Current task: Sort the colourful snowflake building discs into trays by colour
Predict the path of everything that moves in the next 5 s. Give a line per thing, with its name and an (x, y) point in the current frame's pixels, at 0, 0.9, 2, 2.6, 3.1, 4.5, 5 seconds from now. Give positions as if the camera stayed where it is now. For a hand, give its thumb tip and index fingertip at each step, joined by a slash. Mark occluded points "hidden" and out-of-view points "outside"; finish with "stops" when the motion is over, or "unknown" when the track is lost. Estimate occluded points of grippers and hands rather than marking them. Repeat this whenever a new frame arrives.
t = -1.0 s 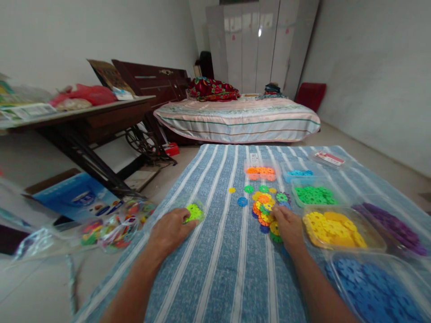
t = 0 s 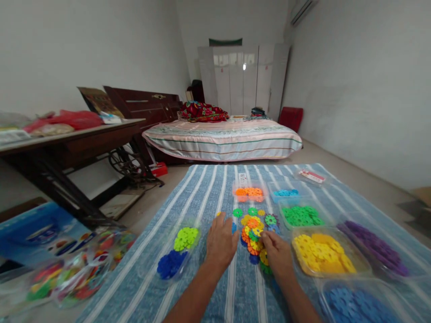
purple snowflake disc: (271, 223) hidden (256, 237) (281, 228) hidden hidden hidden
left hand: (235, 232)/(232, 222) (277, 229)/(277, 219) (241, 236)/(243, 229) (248, 247)/(249, 235) (243, 239)/(246, 232) (239, 238)/(241, 230) (235, 236)/(240, 232)
right hand: (263, 234)/(259, 239) (270, 230)/(265, 231) (255, 240)/(252, 230) (283, 218)/(285, 215) unknown

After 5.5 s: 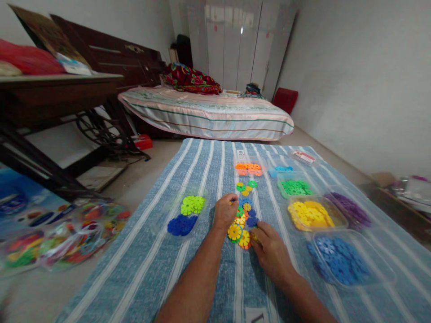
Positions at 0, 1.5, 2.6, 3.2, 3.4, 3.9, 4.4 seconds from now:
light blue snowflake disc: (276, 239) (276, 239) (276, 239) (276, 239) (276, 239) (270, 243) (271, 207)
right hand: (256, 239)/(249, 235) (301, 213)/(298, 209) (303, 215)/(302, 210) (284, 243)/(277, 243) (284, 242)/(278, 238) (276, 247)/(275, 252) (276, 207)/(279, 212)

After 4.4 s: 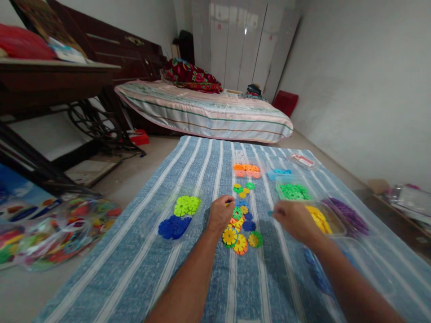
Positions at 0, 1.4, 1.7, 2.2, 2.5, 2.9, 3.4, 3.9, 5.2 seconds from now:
small blue snowflake disc: (249, 216) (249, 216) (249, 216) (249, 211) (249, 208) (257, 204) hidden hidden hidden
green snowflake disc: (237, 214) (237, 214) (237, 214) (229, 211) (226, 210) (227, 211) (228, 211) (228, 213) (269, 187)
left hand: (232, 202)/(236, 202) (236, 204)/(235, 197) (240, 210)/(238, 199) (231, 214)/(237, 201) (228, 213)/(236, 201) (226, 214)/(236, 202) (226, 214)/(236, 202) (228, 214)/(234, 201) (234, 211)/(236, 202)
right hand: (274, 212)/(276, 217) (326, 237)/(325, 235) (297, 248)/(294, 242) (249, 207)/(242, 201) (249, 209)/(247, 207) (262, 205)/(261, 205) (336, 253)/(336, 251) (252, 227)/(247, 226) (275, 190)/(274, 190)

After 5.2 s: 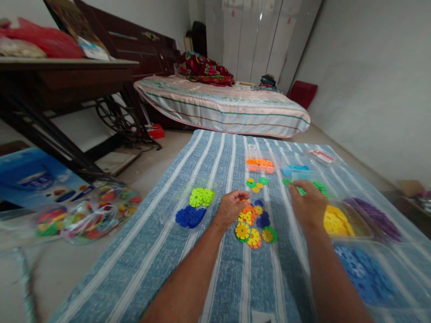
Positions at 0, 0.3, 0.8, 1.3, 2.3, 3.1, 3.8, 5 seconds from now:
right hand: (293, 185)/(291, 185) (285, 203)/(282, 201) (273, 237)/(272, 234) (272, 225)/(280, 234) (243, 234)/(238, 229) (251, 231)/(245, 234) (318, 208)/(318, 205) (309, 216)/(305, 213)

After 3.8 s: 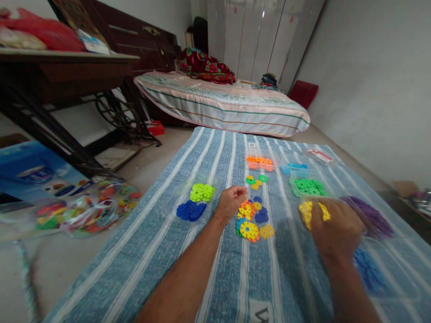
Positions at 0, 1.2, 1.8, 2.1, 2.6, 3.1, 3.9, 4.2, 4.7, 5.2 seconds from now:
blue snowflake disc: hidden (241, 226) (239, 226) (239, 224) (324, 252) hidden hidden hidden hidden hidden
right hand: (313, 203)/(314, 201) (305, 211)/(301, 208) (240, 232)/(240, 222) (242, 230)/(239, 228) (329, 238)/(330, 238) (260, 242)/(258, 235) (240, 232)/(235, 234) (244, 231)/(238, 238) (277, 198)/(275, 196) (248, 234)/(247, 223)

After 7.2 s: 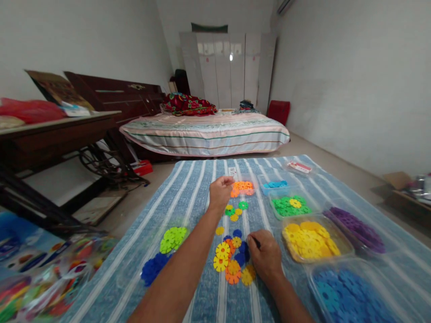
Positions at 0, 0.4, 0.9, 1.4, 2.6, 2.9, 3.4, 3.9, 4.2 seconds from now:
yellow snowflake disc: (222, 253) hidden hidden hidden (225, 262) (263, 229) hidden hidden hidden
left hand: (233, 187)/(234, 181) (272, 185)/(277, 188) (294, 205)/(296, 204) (313, 209)/(305, 204) (220, 251)/(221, 257) (261, 236)/(262, 238) (238, 245)/(235, 243) (240, 247)/(240, 243) (247, 238)/(248, 239)
right hand: (251, 236)/(248, 241) (252, 235)/(248, 241) (251, 230)/(246, 230) (253, 235)/(247, 234) (254, 237)/(251, 242) stops

